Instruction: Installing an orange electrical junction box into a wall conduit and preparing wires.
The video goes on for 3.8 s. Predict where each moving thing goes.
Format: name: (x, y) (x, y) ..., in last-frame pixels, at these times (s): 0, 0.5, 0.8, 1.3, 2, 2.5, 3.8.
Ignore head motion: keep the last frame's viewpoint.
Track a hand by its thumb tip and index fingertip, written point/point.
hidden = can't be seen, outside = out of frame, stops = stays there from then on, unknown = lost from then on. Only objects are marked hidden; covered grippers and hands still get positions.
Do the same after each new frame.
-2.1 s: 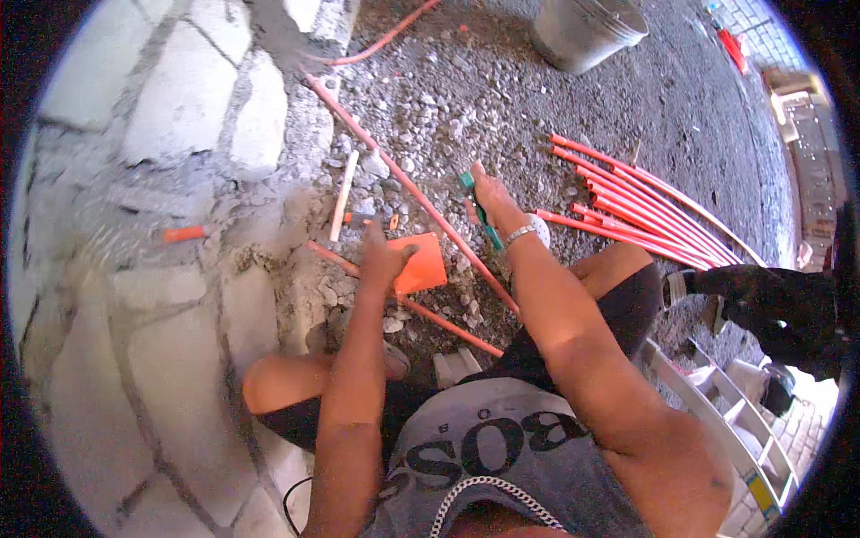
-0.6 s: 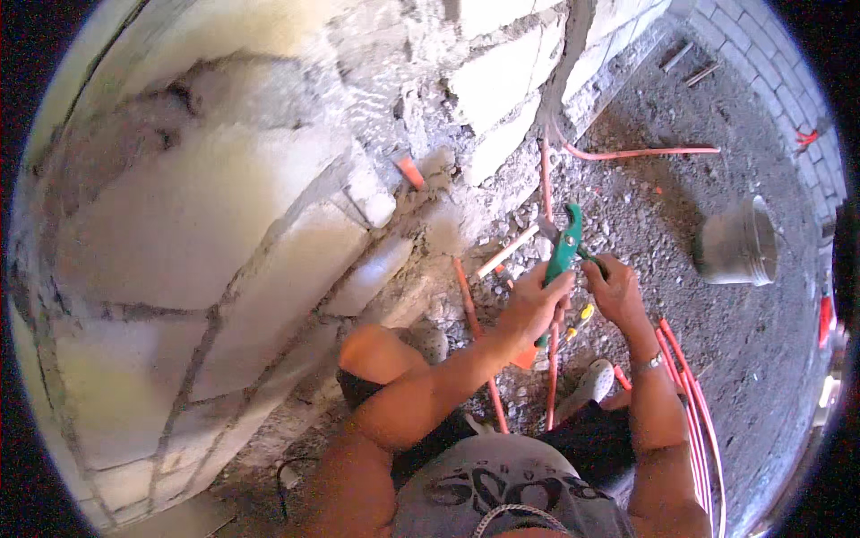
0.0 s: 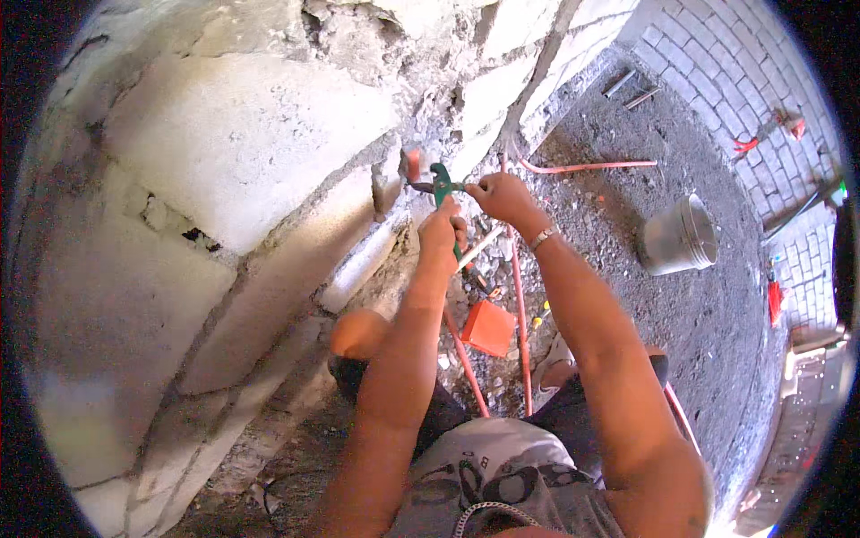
green pipe cutter: (442, 192) (427, 179) (426, 181) (430, 181) (427, 176) (428, 176) (442, 181)
left hand: (448, 197)/(457, 211) (434, 181)/(444, 192) (435, 183)/(443, 185) (443, 182)/(449, 179) (442, 178)/(449, 175) (442, 175)/(455, 169) (452, 169)/(464, 171)
right hand: (466, 189)/(484, 197) (448, 179)/(462, 188) (448, 177)/(462, 186) (450, 173)/(461, 182) (448, 169)/(463, 180) (444, 156)/(462, 170) (454, 123)/(462, 167)

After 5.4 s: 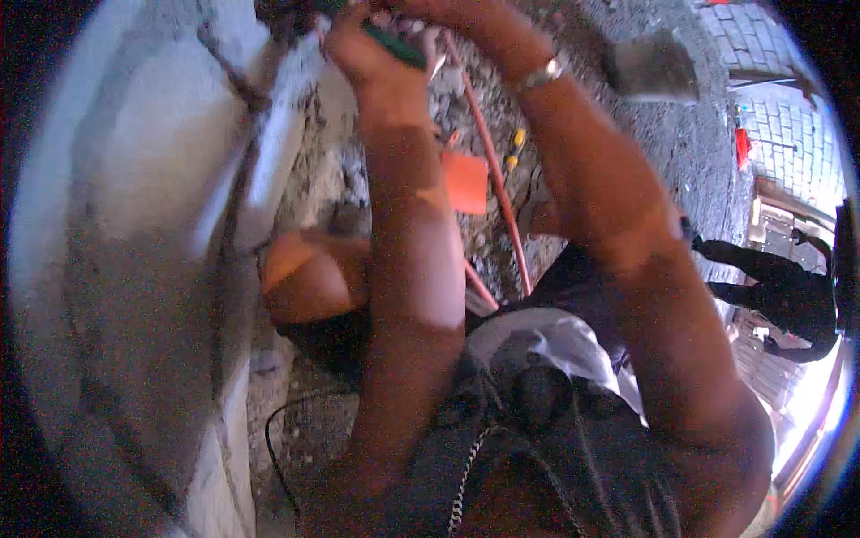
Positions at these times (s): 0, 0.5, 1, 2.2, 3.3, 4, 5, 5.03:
green pipe cutter: (363, 23) (335, 6) (330, 1) (337, 4) (339, 2) (543, 107) (524, 114) (524, 114)
left hand: outside (362, 2)/outside (349, 6)/outside outside outside (363, 33)/(328, 39) (312, 12)/(290, 6) (308, 12)/(287, 5)
right hand: outside (409, 4)/outside (449, 2)/outside (374, 3)/outside (401, 8)/outside (548, 110)/(540, 126) (530, 160)/(534, 157) (529, 160)/(533, 156)

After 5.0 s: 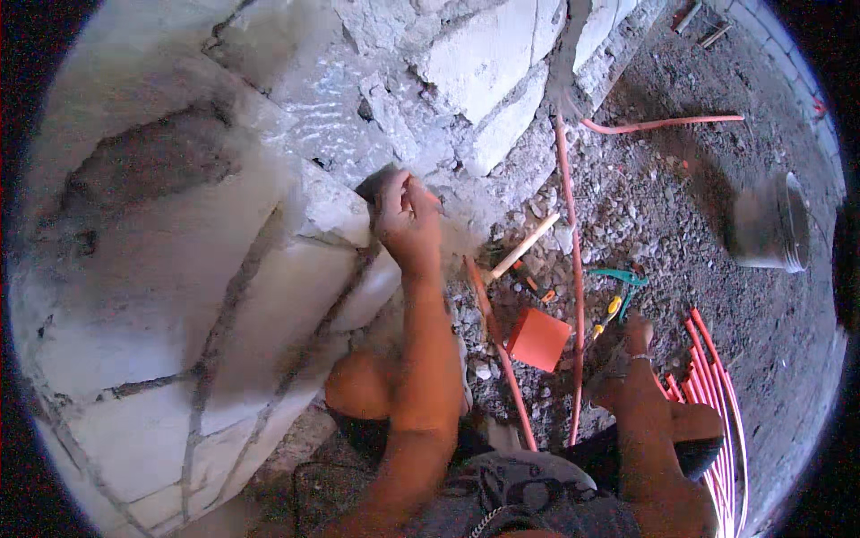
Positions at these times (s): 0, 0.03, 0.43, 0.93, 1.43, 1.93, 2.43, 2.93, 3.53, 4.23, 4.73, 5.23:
orange junction box: (539, 339) (539, 339) (539, 339) (539, 339) (536, 339) (539, 335) (534, 289) (526, 245) (535, 233) (536, 275) (543, 286) (554, 355)
yellow and black screwdriver: (607, 316) (607, 316) (607, 316) (607, 316) (607, 316) (607, 316) (607, 316) (608, 311) (609, 308) (732, 259) (695, 273) (689, 304)
left hand: (418, 182)/(403, 171) (415, 183)/(399, 171) (471, 202)/(421, 174) (554, 386)/(559, 362) (497, 283)/(483, 239) (490, 304)/(474, 265) (534, 289)/(509, 243) (481, 229)/(482, 207) (481, 232)/(486, 206) (514, 254)/(505, 223) (527, 265)/(515, 237) (575, 340)/(559, 291)
right hand: (631, 323)/(635, 319) (630, 322)/(635, 318) (615, 302)/(616, 314) (619, 331)/(625, 321) (553, 337)/(566, 338) (543, 344)/(545, 342) (562, 271)/(536, 263) (598, 304)/(606, 316) (601, 307)/(603, 315) (771, 223)/(725, 213) (730, 233)/(676, 232) (677, 279)/(666, 278)

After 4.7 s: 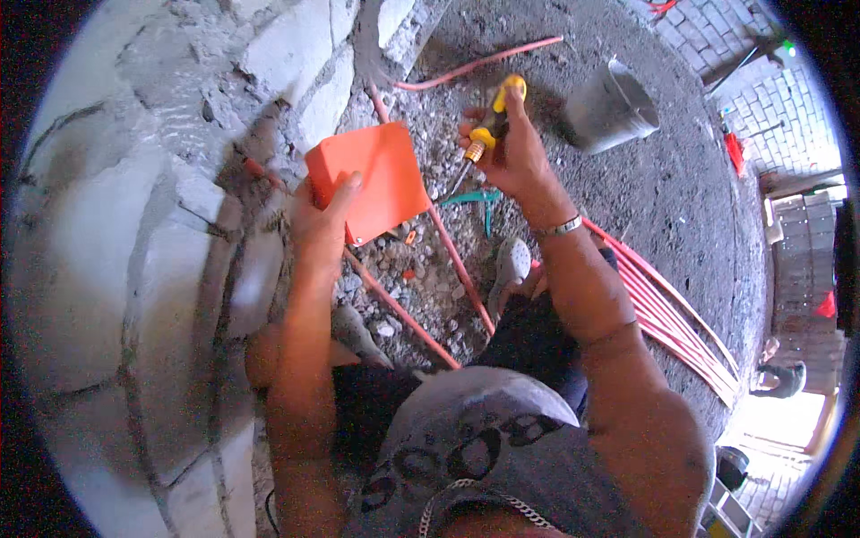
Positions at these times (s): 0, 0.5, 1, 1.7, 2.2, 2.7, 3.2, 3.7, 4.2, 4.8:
orange junction box: (368, 182) (429, 262) (411, 264) stops
yellow and black screwdriver: (493, 121) (495, 141) (460, 163) (411, 242) (424, 260) (430, 281) (432, 282) (369, 217) (380, 206) (404, 256)
left hand: (354, 177)/(342, 169) (438, 244)/(408, 215) (403, 199)/(405, 199) (400, 184)/(423, 186) (432, 199)/(449, 212) (449, 207)/(448, 227) (455, 202)/(453, 223) (327, 170)/(346, 171) (328, 161)/(359, 156) (388, 187)/(397, 200)
right hand: (519, 88)/(472, 109) (481, 134)/(482, 147) (485, 138)/(469, 151) (438, 191)/(443, 210) (433, 164)/(425, 187) (449, 159)/(441, 182) (451, 156)/(445, 175) (394, 223)/(395, 244) (409, 200)/(394, 249) (411, 227)/(411, 235)

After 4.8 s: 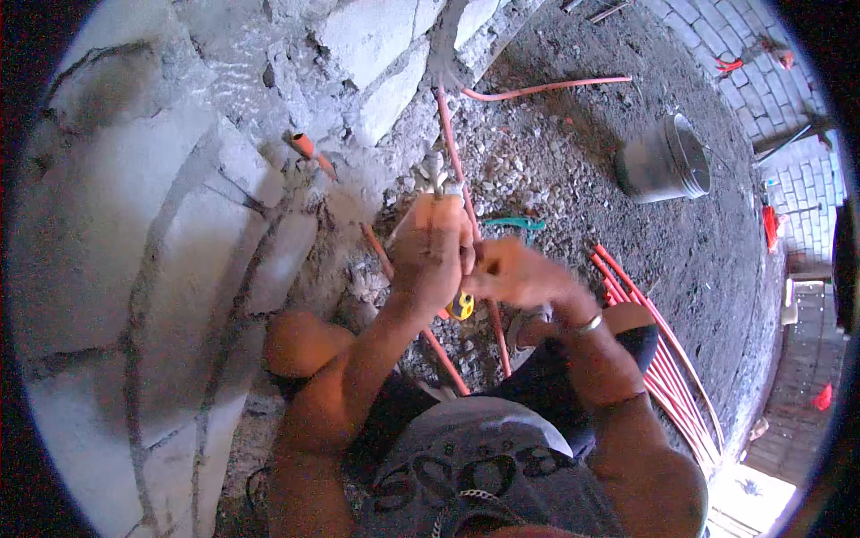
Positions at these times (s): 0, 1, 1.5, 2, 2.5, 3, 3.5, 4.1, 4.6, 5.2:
yellow and black screwdriver: (456, 285) (473, 262) (485, 256) (480, 247) (448, 268) (453, 240) (455, 236) (459, 258) (451, 250) (286, 294)
left hand: (454, 207)/(457, 221) (492, 253)/(484, 255) (503, 257)/(491, 259) (488, 247)/(477, 248) (418, 197)/(436, 215) (409, 177)/(432, 178) (436, 181)/(452, 185) (413, 180)/(442, 187) (398, 175)/(424, 187) (278, 262)/(290, 238)
right hand: (468, 256)/(462, 260) (496, 223)/(496, 229) (503, 228)/(503, 224) (492, 224)/(500, 221) (456, 232)/(450, 252) (455, 241)/(445, 267) (457, 228)/(447, 265) (480, 254)/(451, 290) (471, 235)/(445, 274) (452, 218)/(440, 233)

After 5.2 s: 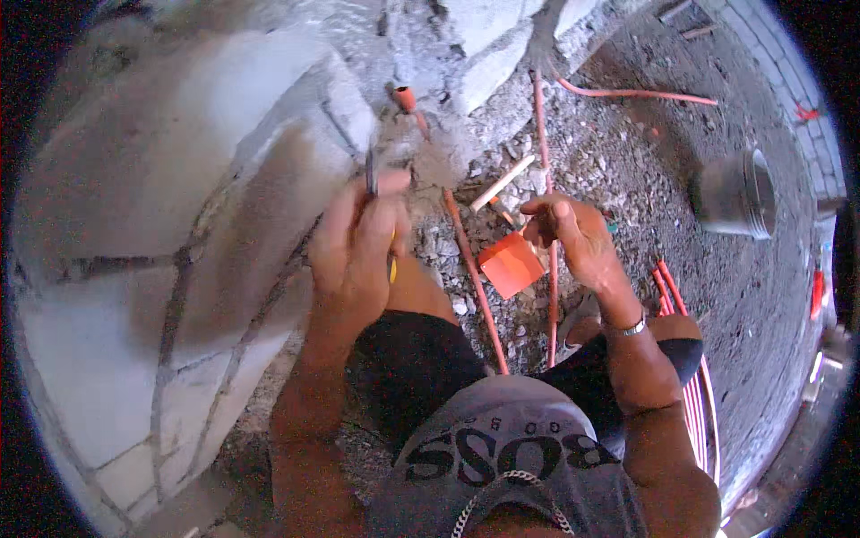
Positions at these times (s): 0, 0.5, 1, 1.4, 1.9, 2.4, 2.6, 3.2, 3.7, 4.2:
yellow and black screwdriver: (384, 235) (349, 247) (366, 285) (382, 265) (340, 276) (330, 282) (340, 275) (346, 236) (325, 259) (332, 273)
claw hammer with black and orange handle: (503, 211) (503, 211) (503, 211) (503, 211) (503, 211) (514, 197) (514, 195) (503, 222) (330, 306) (126, 516)
left hand: (384, 201)/(398, 180) (372, 254)/(362, 234) (379, 258)/(377, 249) (394, 256)/(393, 248) (315, 241)/(325, 225) (269, 252)/(296, 249) (270, 253)/(304, 240) (345, 232)/(354, 233) (327, 244)/(335, 247) (340, 252)/(341, 253)
right hand: (552, 198)/(531, 211) (349, 243)/(359, 231) (348, 259)/(379, 250) (370, 261)/(379, 258) (568, 221)/(577, 225) (492, 228)/(500, 215) (498, 225)/(504, 215) (511, 253)/(511, 247) (506, 177)/(464, 207) (375, 289)/(386, 322)

